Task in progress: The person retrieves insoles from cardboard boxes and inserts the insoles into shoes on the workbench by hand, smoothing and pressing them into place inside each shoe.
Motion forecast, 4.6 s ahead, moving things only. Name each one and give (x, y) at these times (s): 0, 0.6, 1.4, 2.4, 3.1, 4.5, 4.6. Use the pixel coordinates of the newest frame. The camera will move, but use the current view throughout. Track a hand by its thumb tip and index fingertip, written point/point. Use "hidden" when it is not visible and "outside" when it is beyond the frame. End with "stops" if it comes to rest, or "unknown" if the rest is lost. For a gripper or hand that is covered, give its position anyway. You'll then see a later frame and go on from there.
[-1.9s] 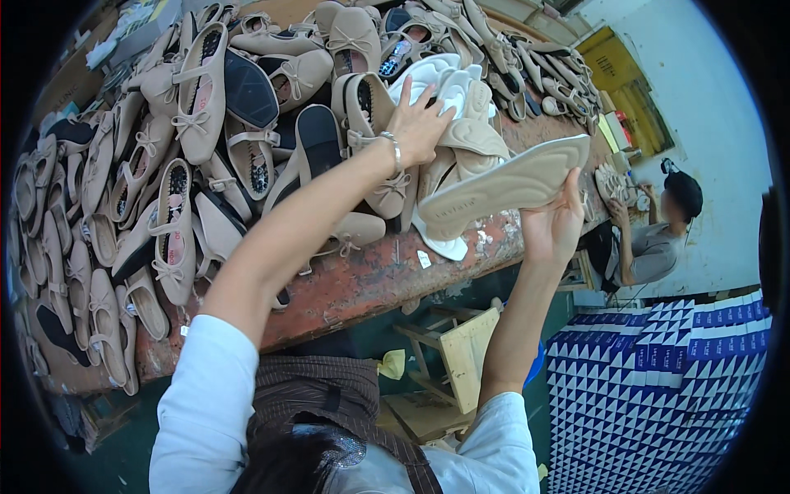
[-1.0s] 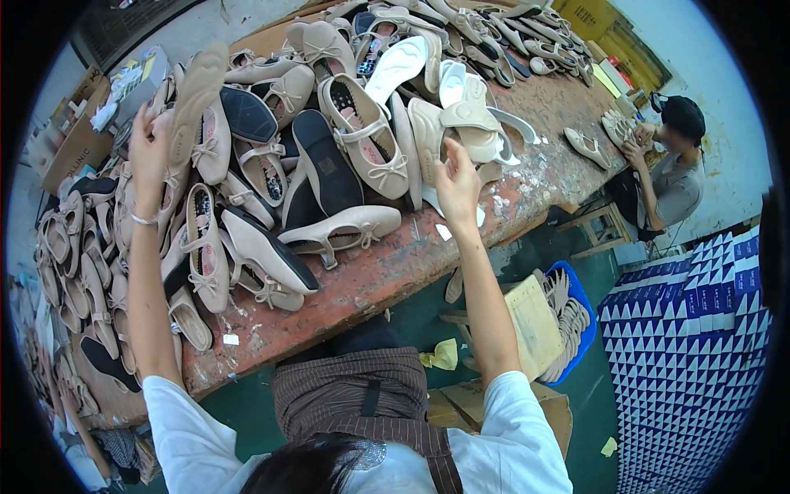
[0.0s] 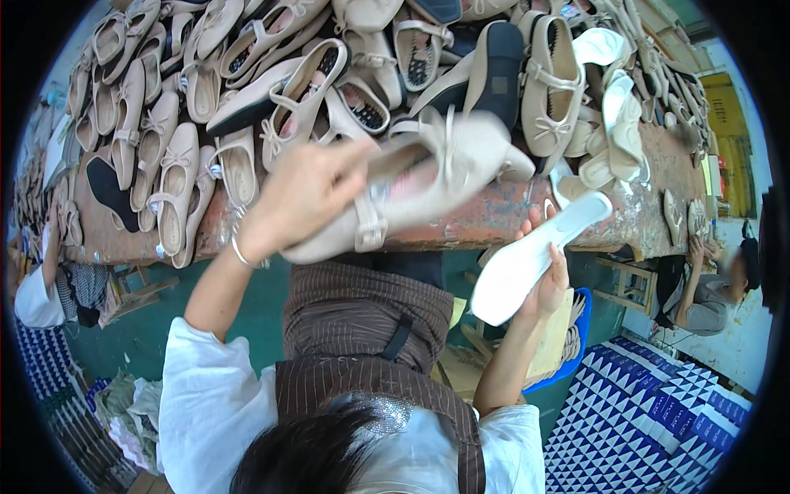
beige insole with white underside: (541, 257) (508, 251) (361, 227) (357, 230) (370, 229) (426, 232) (426, 231)
beige strap shoe with bow: (401, 185) (384, 203) (355, 238) (368, 238) (382, 233) (421, 231) (421, 232)
left hand: (358, 172)/(362, 160) (368, 172)/(371, 170) (304, 248)/(282, 206) (293, 216)/(292, 212) (319, 265)/(315, 267) (388, 262)/(391, 254) (387, 262)/(391, 253)
right hand: (557, 245)/(545, 211) (519, 246)/(501, 227) (362, 242)/(348, 228) (333, 247)/(309, 232) (398, 203)/(421, 171) (403, 253)/(415, 224) (403, 250)/(414, 222)

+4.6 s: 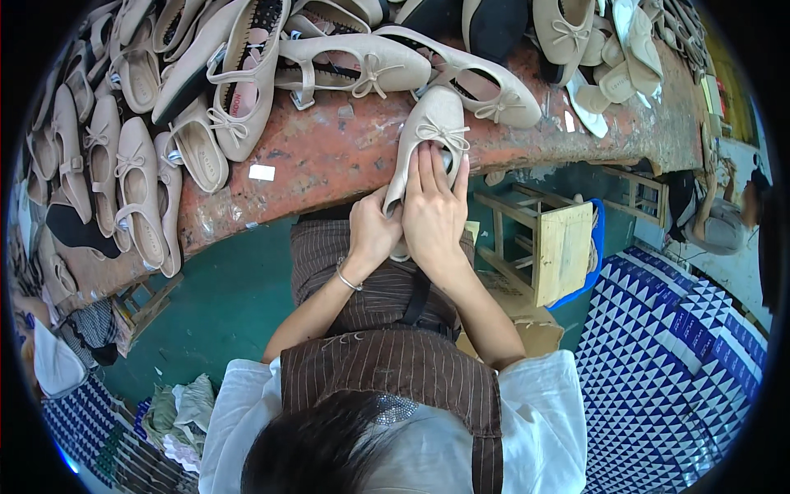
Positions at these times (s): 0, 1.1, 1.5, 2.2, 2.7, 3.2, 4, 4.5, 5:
beige strap shoe with bow: (426, 161) (420, 151) (93, 100) hidden hidden hidden hidden hidden hidden
beige insole with white underside: hidden hidden (638, 7) (707, 93) (714, 203) (648, 190) (369, 163) (329, 164) (338, 168)
beige strap shoe with bow: (247, 80) (247, 80) (247, 80) (243, 138) (328, 148) (328, 148) (319, 164) (300, 164) (305, 171)
beige insole with white underside: hidden hidden hidden (638, 20) (602, 52) outside stops
left hand: (399, 203)/(401, 192) (404, 193)/(397, 195) (97, 174)/(90, 158) (274, 145)/(251, 164) (535, 105)/outside outside (288, 195)/(237, 167) (276, 187)/(250, 175) (259, 174)/(257, 176)
right hand: (415, 187)/(423, 153) (415, 151)/(421, 156) (618, 32)/(619, 0) unknown

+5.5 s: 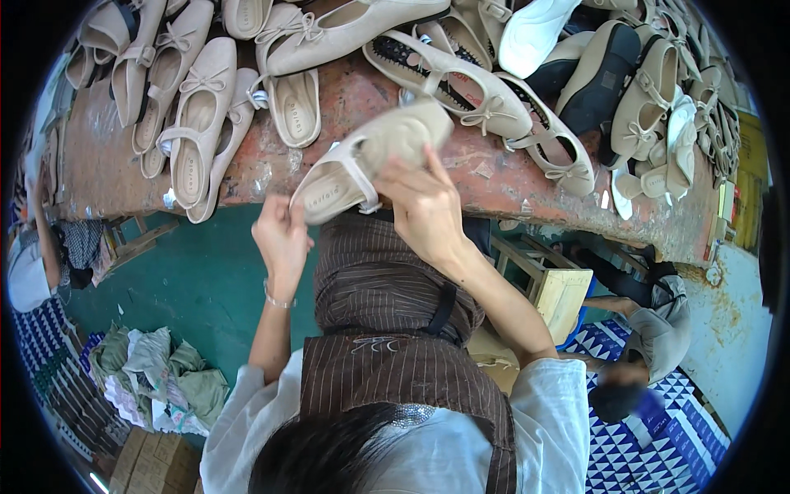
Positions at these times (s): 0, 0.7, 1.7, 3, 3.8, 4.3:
beige insole with white underside: (373, 161) (392, 194) (398, 144) hidden hidden hidden
beige strap shoe with bow: (368, 164) (381, 166) (383, 144) hidden hidden hidden
beige insole with white underside: (537, 31) (537, 31) (537, 31) (539, 17) (507, 198) (428, 178)
beige strap shoe with bow: (447, 84) (447, 84) (447, 84) (447, 84) (416, 179) (401, 182)
left hand: (301, 196)/(300, 205) (391, 253)/(390, 224) (400, 241)/(386, 222) unknown
right hand: (397, 194)/(380, 176) (390, 219)/(376, 173) (390, 173)/(399, 131) (538, 13)/(564, 22) (490, 223)/(492, 188) (399, 201)/(392, 191)

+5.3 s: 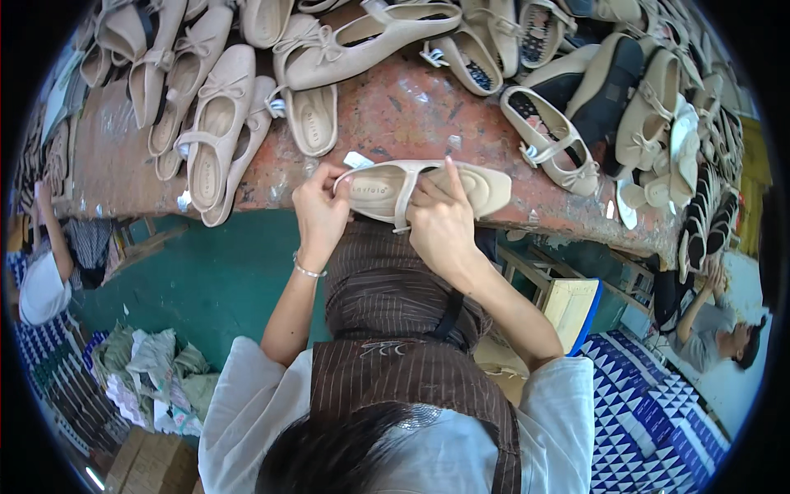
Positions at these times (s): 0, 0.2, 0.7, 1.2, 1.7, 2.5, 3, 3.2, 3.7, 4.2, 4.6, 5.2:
beige insole with white underside: (426, 191) (435, 163) (424, 154) (423, 159) hidden hidden outside outside hidden hidden hidden hidden
beige strap shoe with bow: (413, 191) (429, 168) (425, 156) (431, 142) (437, 148) (431, 144) outside outside (123, 22) (73, 96) hidden hidden
beige strap shoe with bow: (217, 128) (217, 128) (217, 128) (217, 128) (217, 128) (217, 128) (217, 128) (217, 128) (217, 128) (217, 128) (217, 128) (207, 98)
bunch of beige shoes: hidden hidden hidden hidden (131, 19) (131, 19) (131, 19) (131, 19) (79, 65) (61, 140) (53, 144) (53, 144)
left hand: (347, 178)/(348, 178) (402, 230)/(388, 233) (440, 243)/(441, 213) (436, 247)/(435, 219) (444, 248)/(442, 220) (438, 242)/(437, 212) (269, 98)/(251, 70) outside (151, 55)/(135, 15) (103, 107)/(84, 82) (143, 121)/(102, 116) (249, 122)/(215, 76)
right hand: (425, 220)/(410, 208) (457, 147)/(492, 107) (421, 162)/(441, 125) (434, 173)/(429, 148) (432, 168)/(431, 131) (430, 155)/(432, 155) (506, 158)/(497, 137) (453, 168)/(437, 149) (476, 141)/(458, 123) (460, 125)/(447, 113) (458, 117)/(444, 106) (458, 118)/(440, 103)

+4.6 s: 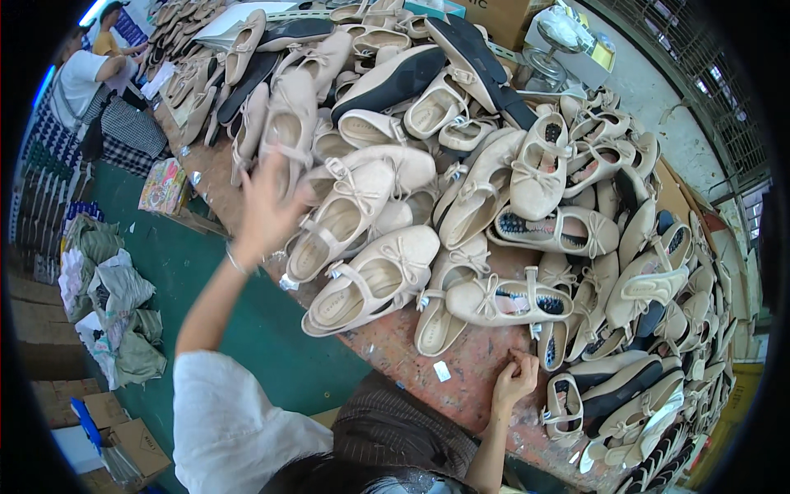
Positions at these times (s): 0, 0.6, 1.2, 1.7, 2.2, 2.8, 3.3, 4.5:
beige cushioned insole: (654, 287) (654, 287) (654, 287) (654, 287) (654, 287) (654, 287) (653, 283) (542, 426)
beige strap shoe with bow: (552, 336) (552, 336) (552, 336) (552, 336) (552, 336) (552, 336) (552, 336) (481, 399)
beige strap shoe with bow: (509, 303) (509, 303) (509, 302) (520, 347) (507, 343) (498, 327) (486, 329) (459, 292)
beige strap shoe with bow: (449, 299) (449, 299) (449, 299) (441, 295) (464, 224) outside hidden hidden
beige strap shoe with bow: (370, 279) (374, 233) (312, 153) (308, 163) stops
left hand: (312, 194)/(280, 141) (383, 270)/(393, 221) (324, 181)/(321, 130) (402, 271)/(411, 258) (447, 210)/(442, 167) (299, 17)/outside (442, 325)/(456, 292) (437, 363)/(449, 344)
right hand: (517, 363)/(514, 352) (517, 364)/(514, 350) (515, 322)/(528, 303) (490, 380)/(501, 391) (472, 379)/(475, 380) (514, 349)/(521, 340) (652, 327)/(670, 297) (542, 441)/(547, 417)

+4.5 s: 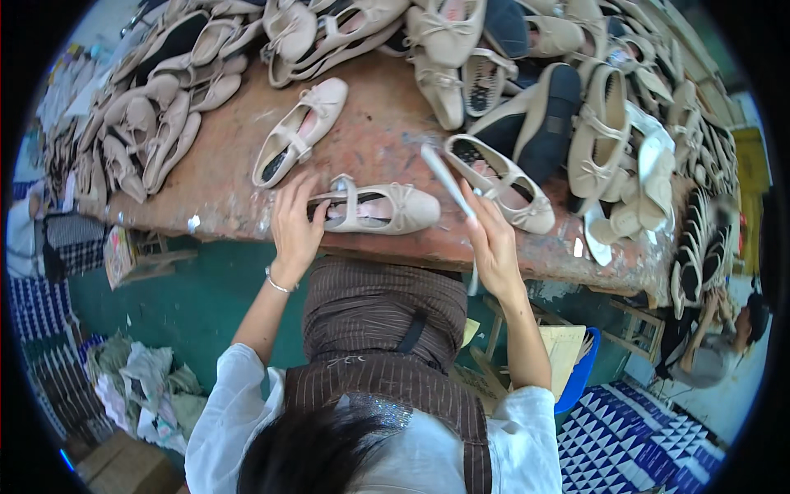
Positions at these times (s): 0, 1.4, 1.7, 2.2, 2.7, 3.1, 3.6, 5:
beige cushioned insole: (454, 198) (376, 211) (367, 210) (378, 205) (383, 171) (391, 163) hidden (209, 128)
beige strap shoe with bow: (373, 209) (350, 208) (353, 208) (370, 171) (373, 166) (378, 170) (382, 168) (214, 119)
beige strap shoe with bow: (500, 183) (500, 183) (500, 183) (500, 183) (500, 183) (500, 183) (500, 183) (380, 208)
left hand: (322, 204)/(316, 179) (315, 205)/(312, 205) (311, 202)/(309, 205) (403, 275)/(398, 237) (396, 268)/(397, 240) (393, 267)/(392, 238) (388, 268)/(386, 239) (363, 236)/(358, 226)
right hand: (466, 214)/(457, 186) (361, 237)/(346, 222) (372, 233)/(366, 222) (394, 226)/(395, 216) (381, 191)/(383, 162) (382, 197)/(382, 176) (378, 177)/(384, 171) (648, 206)/(625, 165)

